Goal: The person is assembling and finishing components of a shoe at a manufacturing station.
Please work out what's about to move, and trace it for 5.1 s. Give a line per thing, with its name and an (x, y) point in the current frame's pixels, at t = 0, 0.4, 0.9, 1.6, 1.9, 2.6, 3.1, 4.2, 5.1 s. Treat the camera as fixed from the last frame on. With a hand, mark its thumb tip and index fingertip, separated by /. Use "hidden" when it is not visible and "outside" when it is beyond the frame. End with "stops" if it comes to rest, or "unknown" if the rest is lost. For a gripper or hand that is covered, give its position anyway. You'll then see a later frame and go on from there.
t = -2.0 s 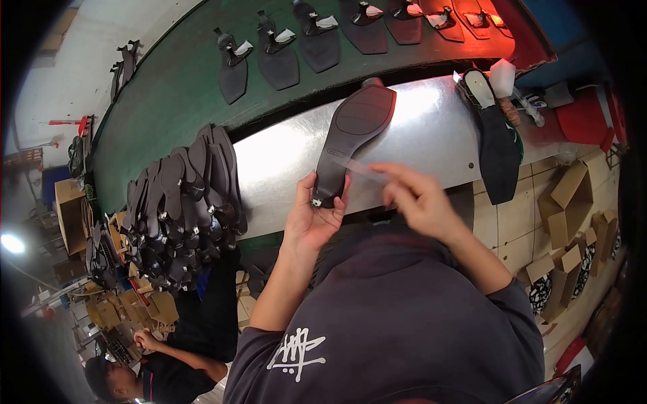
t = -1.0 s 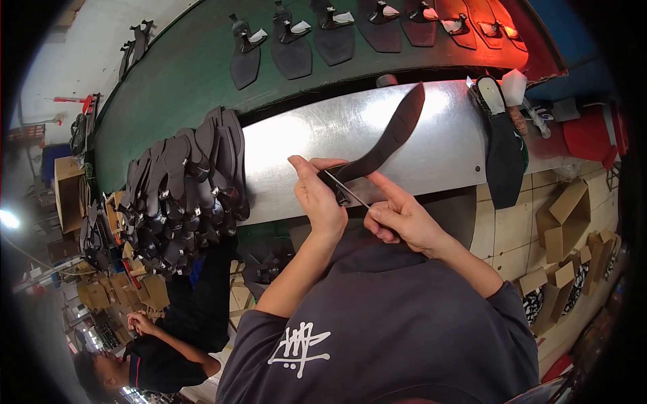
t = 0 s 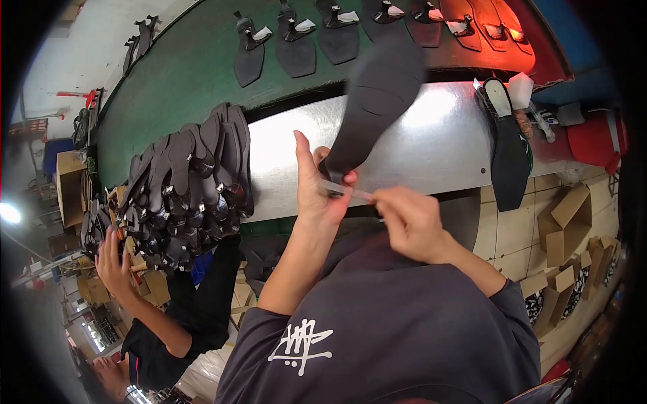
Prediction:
black sole with attached heel: (368, 113) (318, 115) (347, 121) (363, 126) (271, 112) hidden hidden hidden hidden
metal awl with wooden handle: (370, 197) (366, 189) (382, 186) (377, 187) (404, 128) (456, 107) (458, 108) (469, 118) (469, 118)
flat black sole: (249, 61) (249, 61) (249, 61) (249, 61) (249, 61) (249, 61) (245, 63) (366, 87) (393, 115)
glossy black heel with white paper: (253, 40) (253, 40) (253, 40) (253, 40) (253, 40) (253, 40) (244, 49) (346, 115) (370, 139)
left hand: (287, 139)/(336, 153) (287, 144)/(344, 149) (314, 134)/(361, 144) (350, 156)/(356, 150) (264, 149)/(267, 133) (117, 189)/(109, 184) (252, 51)/(235, 48) (354, 135)/(347, 120) (372, 152)/(366, 102)
right hand: (381, 209)/(377, 203) (373, 198)/(374, 196) (381, 199)/(378, 190) (358, 191)/(352, 171) (409, 151)/(395, 123) (458, 113)/(453, 96) (464, 121)/(461, 101) (386, 146)/(388, 110) (386, 159)/(397, 140)

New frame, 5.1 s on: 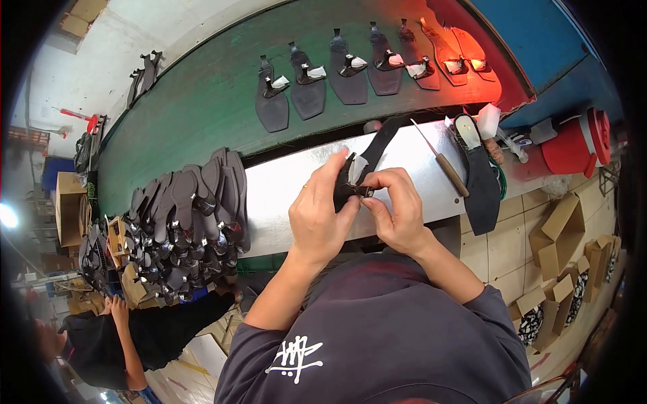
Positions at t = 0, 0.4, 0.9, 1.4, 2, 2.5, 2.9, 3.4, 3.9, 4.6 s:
flat black sole: (368, 162) (373, 162) (384, 193) (389, 199) (377, 217) (372, 224) (371, 225) (371, 227) (366, 236) (361, 242)
glossy black heel with white paper: (348, 184) (346, 184) (347, 210) (337, 216) (334, 215) (338, 218) (338, 218) (340, 220) (341, 226) (344, 231)
left hand: (351, 194)/(343, 153) (347, 196)/(341, 185) (348, 225)/(343, 213) (329, 215)/(333, 195) (317, 205)/(333, 192) (333, 222)/(332, 199) (333, 223)/(332, 199) (338, 227)/(335, 202) (332, 236)/(333, 209) (328, 241)/(340, 218)
right hand: (363, 199)/(371, 183) (368, 197)/(378, 182) (398, 182)/(394, 177) (384, 225)/(403, 205) (380, 232)/(376, 199) (377, 237)/(371, 208) (376, 237)/(370, 209) (376, 234)/(368, 210) (373, 241)/(363, 215) (367, 244)/(361, 221)

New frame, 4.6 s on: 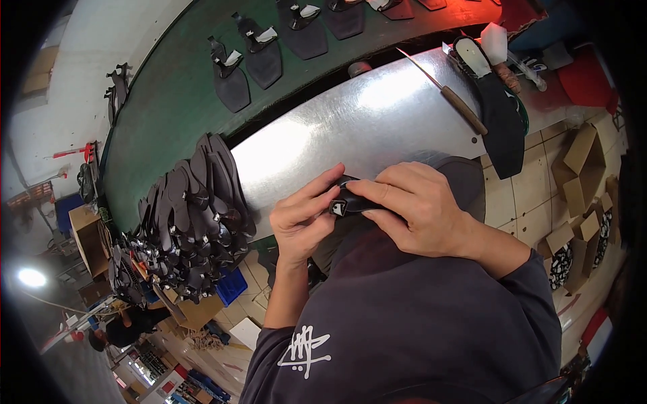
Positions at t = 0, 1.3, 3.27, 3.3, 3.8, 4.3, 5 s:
metal awl with wooden handle: (443, 89) (443, 89) (443, 89) (443, 89) (436, 94) (368, 198) (366, 207)
flat black sole: (369, 205) (374, 207) (365, 209) (365, 206) (345, 140) (351, 123) (363, 137)
glossy black heel with white paper: (345, 199) (349, 196) (345, 211) (343, 210) (319, 193) (331, 191) (318, 193)
left hand: (330, 213)/(336, 187) (344, 201)/(347, 174) (349, 195)/(353, 196) (347, 194)/(352, 194) (305, 180)/(319, 163) (321, 162)/(334, 162) (271, 179)/(321, 169)
right hand: (373, 213)/(360, 187) (377, 214)/(366, 204) (373, 202)/(370, 191) (374, 200)/(369, 188) (443, 104)/(439, 85) (373, 206)/(356, 165) (370, 212)/(357, 172)

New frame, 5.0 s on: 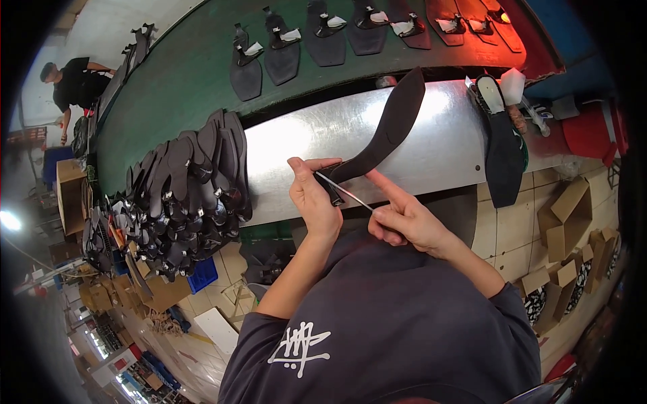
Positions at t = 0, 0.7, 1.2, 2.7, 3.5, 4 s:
metal awl with wooden handle: (371, 209) (362, 201) (371, 190) (366, 196) (417, 158) (414, 159)
flat black sole: (384, 141) (387, 148) (326, 111) (385, 139) (363, 129) (318, 132)
glossy black heel with white paper: (331, 186) (320, 184) (333, 183) (358, 183) (378, 180) (368, 174)
left hand: (289, 162)/(336, 164) (261, 169)/(325, 166) (295, 143)/(339, 157) (346, 161)/(358, 158) (355, 164)/(372, 153) (350, 169)/(356, 140)
right hand: (376, 214)/(367, 175) (372, 212)/(363, 199) (374, 201)/(374, 193) (357, 192)/(355, 170) (394, 170)/(384, 144) (414, 169)/(400, 133)

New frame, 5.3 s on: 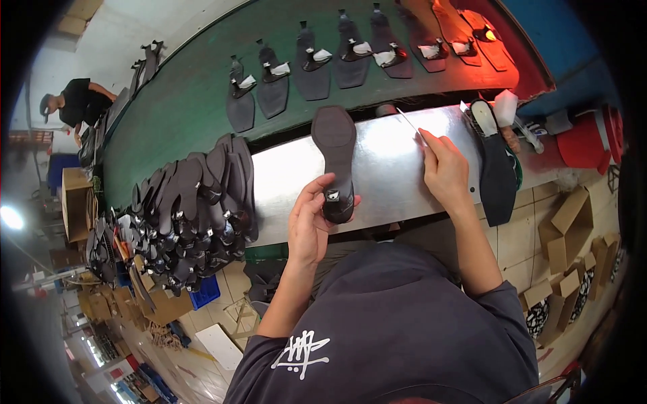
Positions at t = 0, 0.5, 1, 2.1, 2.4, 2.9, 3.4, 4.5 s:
metal awl with wooden handle: (426, 141) (427, 139) (441, 136) stops
glossy black heel with white paper: (337, 206) (327, 199) (324, 205) (337, 204) (337, 205) (336, 202) (336, 200) (317, 213)
black insole with cream heel patch: hidden hidden (492, 151) (466, 166) stops
green-handled scissors: hidden hidden hidden (499, 137) (497, 142) (501, 155) (493, 132) (386, 213)
left hand: (323, 199)/(328, 173) (326, 198)/(324, 177) (333, 206)/(330, 195) (346, 205)/(341, 198) (346, 207)/(341, 200) (345, 205)/(339, 193) (346, 203)/(342, 191) (334, 215)/(331, 202)
right hand: (428, 148)/(422, 133) (428, 140)/(424, 127) (489, 164)/(506, 143) (491, 171)/(503, 159) (502, 175)/(512, 167) (512, 193)/(512, 172) (512, 166)/(514, 150) (397, 240)/(408, 198)

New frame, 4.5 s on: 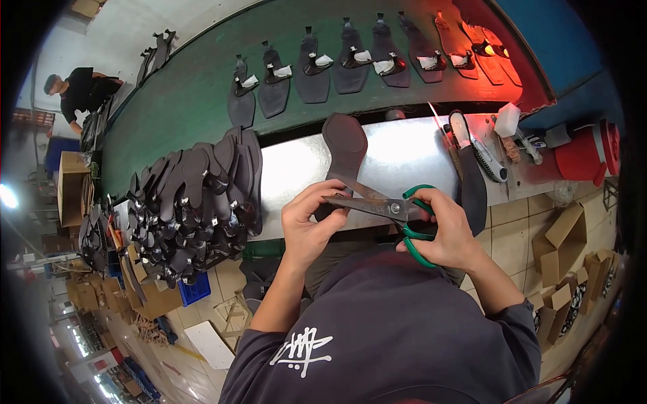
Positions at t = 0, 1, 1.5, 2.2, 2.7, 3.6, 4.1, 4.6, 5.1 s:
metal awl with wooden handle: (448, 143) (448, 143) (448, 143) (448, 143) (448, 143) (448, 143) (448, 143) (451, 151) (426, 162)
flat black sole: (344, 164) (356, 160) (335, 148) (96, 214) hidden hidden hidden hidden hidden
glossy black heel with white paper: (328, 207) (334, 209) (320, 197) (111, 247) hidden hidden hidden hidden hidden
flat black sole: (241, 104) (241, 104) (241, 104) (241, 104) (241, 104) (230, 87) (242, 60) (354, 173) (352, 175)
glossy black heel with white paper: (243, 87) (243, 87) (243, 87) (243, 87) (243, 87) (225, 97) (207, 57) (330, 160) (330, 161)
green-handled scissors: (396, 209) (397, 213) (502, 151) (508, 161) (510, 142) stops
left hand: (344, 210)/(342, 197) (349, 212)/(353, 203) (333, 200)/(335, 185) (115, 240)/(106, 238) (135, 209)/(111, 209) (231, 97)/(224, 95) (214, 60)/(202, 53) (333, 168)/(323, 148) (329, 167)/(322, 152)
right hand: (403, 238)/(416, 197) (402, 250)/(418, 210) (504, 172)/(518, 154) (520, 187)/(527, 169) (485, 159)/(485, 146) (405, 203)/(406, 195) (462, 171)/(467, 157) (462, 169)/(469, 155) (426, 167)/(431, 156)

